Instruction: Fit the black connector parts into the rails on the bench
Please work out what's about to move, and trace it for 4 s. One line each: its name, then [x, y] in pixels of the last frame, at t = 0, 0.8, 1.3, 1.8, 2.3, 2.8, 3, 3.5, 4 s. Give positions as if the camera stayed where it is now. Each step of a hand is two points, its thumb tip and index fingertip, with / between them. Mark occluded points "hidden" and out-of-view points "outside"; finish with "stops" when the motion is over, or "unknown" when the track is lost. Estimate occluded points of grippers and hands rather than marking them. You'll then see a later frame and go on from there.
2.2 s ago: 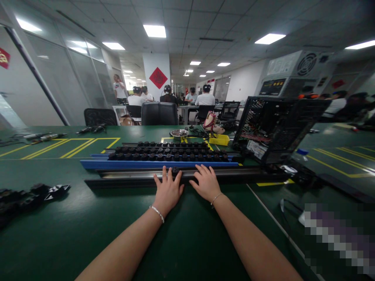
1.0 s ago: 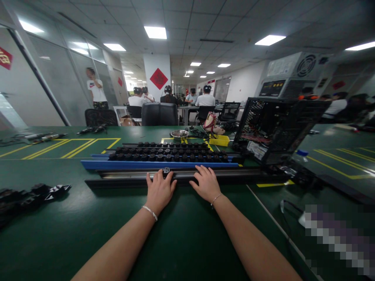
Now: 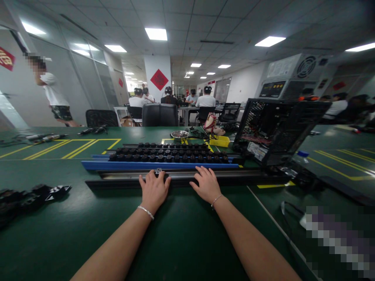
black plastic connector: [159, 172] [152, 172] [151, 171] [145, 172] [140, 172] [135, 172] [132, 173] [125, 172] [118, 173]
left hand: [169, 178]/[164, 173] [164, 176]/[158, 174] [155, 173]/[151, 166] [149, 173]/[144, 167] [144, 172]/[138, 167] [140, 172]/[133, 167] [137, 172]/[130, 167] [130, 171]/[123, 168] [124, 171]/[116, 169]

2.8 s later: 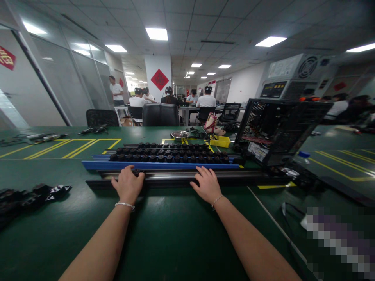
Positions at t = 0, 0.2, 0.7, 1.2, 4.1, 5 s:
black plastic connector: [135, 173] [133, 173] [125, 172] [119, 173] hidden [78, 177]
left hand: [140, 172]/[133, 167] [137, 172]/[131, 167] [131, 171]/[124, 167] [125, 171]/[117, 169] [80, 166]/[78, 164] [174, 179]/[171, 168]
right hand: [191, 182]/[194, 179] [191, 182]/[194, 179] [191, 182]/[194, 179] [192, 182]/[194, 179] [213, 167]/[213, 168] [257, 169]/[261, 164]

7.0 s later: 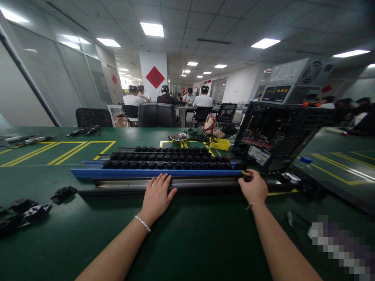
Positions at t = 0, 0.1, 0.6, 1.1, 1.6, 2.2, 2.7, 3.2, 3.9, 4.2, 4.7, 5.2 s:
black plastic connector: [247, 178] [246, 178] [239, 177] [236, 178] [230, 178] [222, 178] [218, 179] [213, 179] [209, 180] [207, 180] [205, 180] [203, 180]
right hand: [243, 178]/[247, 171] [242, 178]/[246, 171] [235, 179]/[239, 171] [233, 179]/[236, 171] [226, 179]/[229, 171] [219, 180]/[221, 172] [214, 180]/[216, 172] [209, 181]/[212, 172] [206, 181]/[209, 173] [203, 182]/[207, 174] [202, 182]/[205, 174] [201, 182]/[203, 175]

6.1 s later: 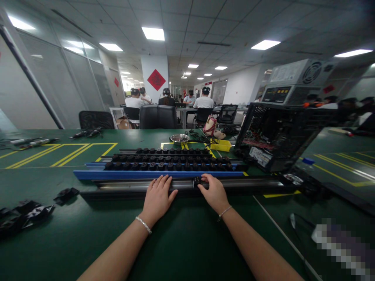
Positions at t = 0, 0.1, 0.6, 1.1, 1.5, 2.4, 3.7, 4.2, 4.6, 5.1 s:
black plastic connector: [198, 183] [198, 183] [195, 183] [190, 183] [189, 184] [183, 184] [177, 182] [175, 183] [171, 182] [167, 181]
right hand: [201, 185]/[201, 177] [200, 185]/[200, 179] [199, 185]/[197, 180] [196, 188]/[192, 179] [195, 190]/[191, 180] [190, 194]/[186, 184] [192, 198]/[180, 188] [191, 198]/[187, 183] stops

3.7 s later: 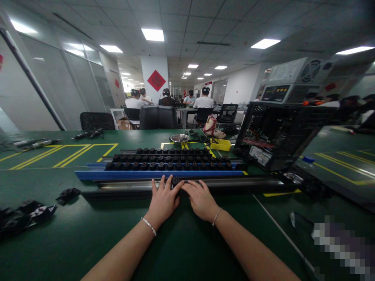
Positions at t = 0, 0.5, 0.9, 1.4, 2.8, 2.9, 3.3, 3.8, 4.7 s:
black plastic connector: [176, 182] [174, 182] [171, 181] [167, 181] [157, 181] [156, 181] [154, 181] [150, 182] [147, 181]
left hand: [178, 197]/[183, 182] [175, 197]/[182, 182] [172, 197]/[178, 182] [169, 198]/[173, 182] [162, 203]/[162, 182] [161, 203]/[162, 182] [159, 203]/[159, 182] [157, 201]/[155, 182] [159, 193]/[153, 179]
right hand: [192, 197]/[180, 187] [191, 197]/[187, 183] [191, 197]/[187, 184] stops

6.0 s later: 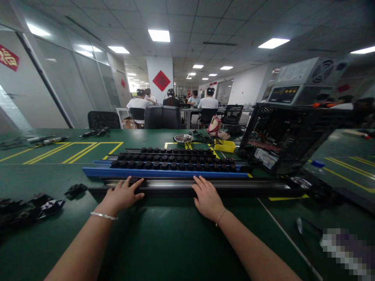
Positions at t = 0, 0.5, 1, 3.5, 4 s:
black plastic connector: [134, 181] [127, 181] [120, 181] hidden hidden
left hand: [142, 192]/[141, 179] [137, 191]/[133, 178] [133, 185]/[128, 178] unknown

